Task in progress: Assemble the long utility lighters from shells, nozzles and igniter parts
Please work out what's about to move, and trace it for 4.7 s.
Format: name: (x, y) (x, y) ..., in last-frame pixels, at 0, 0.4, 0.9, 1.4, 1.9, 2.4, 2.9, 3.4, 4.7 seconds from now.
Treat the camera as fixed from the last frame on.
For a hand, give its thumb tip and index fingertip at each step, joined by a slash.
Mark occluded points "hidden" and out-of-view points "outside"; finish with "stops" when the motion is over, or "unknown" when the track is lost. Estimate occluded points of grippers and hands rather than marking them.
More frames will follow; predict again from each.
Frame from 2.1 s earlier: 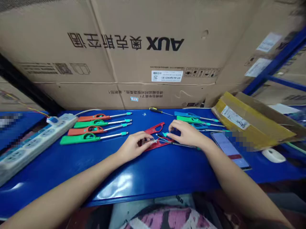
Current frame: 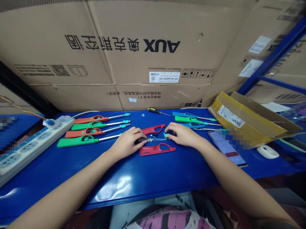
clear lighter fuel tank with valve: (145, 141) (146, 141) (145, 139) (148, 152) (149, 152) (147, 149) (146, 147) stops
small teal plastic trigger: (165, 135) (170, 128) (171, 130) hidden hidden hidden hidden (174, 131) (174, 131)
left hand: (147, 141)/(148, 140) (146, 141)/(148, 139) (146, 140)/(148, 140) (147, 153)/(149, 152) (149, 154)/(150, 153) (148, 153)/(150, 145) (149, 148)/(153, 143) (149, 147)/(154, 141) (148, 147)/(156, 142)
right hand: (167, 136)/(166, 134) (170, 129)/(168, 127) (170, 133)/(166, 130) (173, 142)/(173, 144) (174, 143)/(173, 145) (172, 141)/(172, 143) (173, 142)/(171, 143) (176, 142)/(173, 144) (179, 144)/(169, 143)

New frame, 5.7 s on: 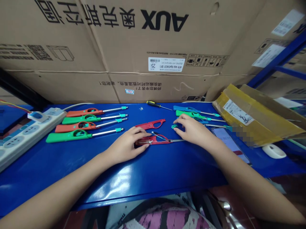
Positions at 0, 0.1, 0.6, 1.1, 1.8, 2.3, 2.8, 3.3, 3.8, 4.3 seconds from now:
metal lighter nozzle with teal tip: (178, 141) (178, 141) (178, 141) (178, 141) hidden hidden hidden (192, 137) stops
small teal plastic trigger: (174, 127) (174, 126) (169, 128) (168, 126) (162, 129) (161, 132) (162, 136) (160, 138) stops
left hand: (147, 145)/(153, 135) (147, 144)/(152, 136) (151, 135)/(156, 133) (153, 132)/(158, 133) (150, 138)/(156, 136) stops
right hand: (175, 129)/(173, 125) (174, 130)/(173, 126) (168, 129)/(167, 129) (166, 128)/(165, 128) (161, 133)/(156, 129) (161, 137)/(159, 133) (161, 141)/(157, 137) (158, 143)/(153, 138) (158, 137)/(152, 138) (157, 137)/(156, 135)

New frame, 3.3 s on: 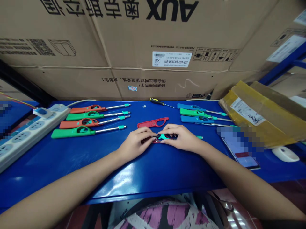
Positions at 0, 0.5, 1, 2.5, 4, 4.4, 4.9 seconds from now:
metal lighter nozzle with teal tip: (198, 137) (197, 137) (198, 137) (196, 137) (174, 137) stops
left hand: (154, 137)/(159, 136) (154, 139)/(160, 136) (154, 137)/(159, 135) (156, 144)/(160, 135) (153, 143)/(157, 137) stops
right hand: (161, 142)/(156, 136) (162, 136)/(155, 137) (160, 136)/(159, 134) (159, 136)/(159, 137) (167, 141)/(167, 141) (167, 140)/(167, 141) (165, 139)/(163, 139)

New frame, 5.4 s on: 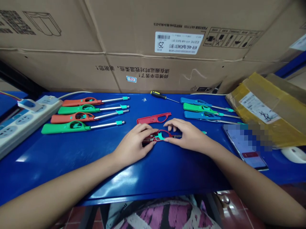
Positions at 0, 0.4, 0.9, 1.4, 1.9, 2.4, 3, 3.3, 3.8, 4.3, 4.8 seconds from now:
metal lighter nozzle with teal tip: (177, 135) (176, 137) (200, 134) (201, 135) (200, 134) (198, 129) (200, 132) (201, 131) (178, 135) stops
left hand: (154, 141)/(160, 132) (158, 141)/(158, 136) (158, 140)/(157, 136) (158, 141)/(160, 133) (157, 140)/(158, 136) (155, 137)/(161, 132) (154, 137)/(159, 133) (153, 135)/(162, 133) (153, 135)/(160, 130) (156, 142)/(166, 133) (156, 142)/(166, 136)
right hand: (166, 140)/(165, 130) (164, 142)/(165, 138) (163, 143)/(164, 138) (163, 142)/(166, 139) (161, 143)/(164, 139) (164, 139)/(165, 136) (162, 141)/(163, 137) (164, 139)/(164, 134) (164, 140)/(164, 135) (179, 137)/(179, 134) (177, 135)/(177, 139)

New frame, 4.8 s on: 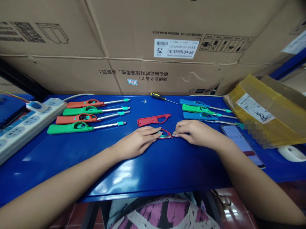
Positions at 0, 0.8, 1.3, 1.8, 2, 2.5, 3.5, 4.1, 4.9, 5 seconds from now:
red lighter shell half, hollow inner side: (159, 135) (160, 136) (160, 135) (160, 135) (160, 135) (160, 134) (160, 135) (162, 135) (138, 131) (138, 131)
left hand: (155, 141)/(166, 135) (155, 141)/(166, 135) (155, 140)/(166, 135) (155, 140)/(166, 134) (155, 140)/(166, 134) (154, 140)/(165, 134) (153, 140)/(163, 134) (155, 142)/(166, 132) (161, 149)/(169, 134) (160, 148)/(169, 134)

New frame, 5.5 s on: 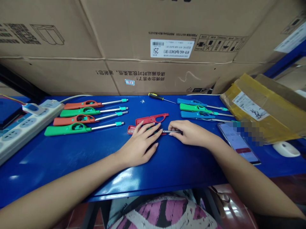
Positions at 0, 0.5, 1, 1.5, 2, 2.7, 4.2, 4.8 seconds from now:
red lighter shell half, hollow inner side: (133, 130) (131, 130) (130, 131) (130, 132) (130, 132) (148, 135) (153, 135) (155, 134)
clear lighter fuel tank with valve: hidden hidden hidden hidden hidden (139, 135) (147, 136) (146, 136)
metal lighter nozzle with teal tip: (171, 132) (168, 134) (166, 135) (164, 135) (173, 133) (176, 132) (198, 133) (177, 135)
left hand: (157, 144)/(165, 132) (155, 137)/(164, 131) (157, 137)/(162, 133) (156, 138)/(163, 133) (156, 138)/(162, 132) (146, 138)/(148, 133) (147, 134)/(150, 132) (139, 121)/(139, 117)
right hand: (171, 134)/(171, 134) (169, 135)/(168, 135) (170, 136)/(171, 138) (165, 135)/(167, 137) (162, 134)/(164, 136) (166, 135)/(168, 136) (160, 134)/(165, 131) (167, 120)/(165, 117)

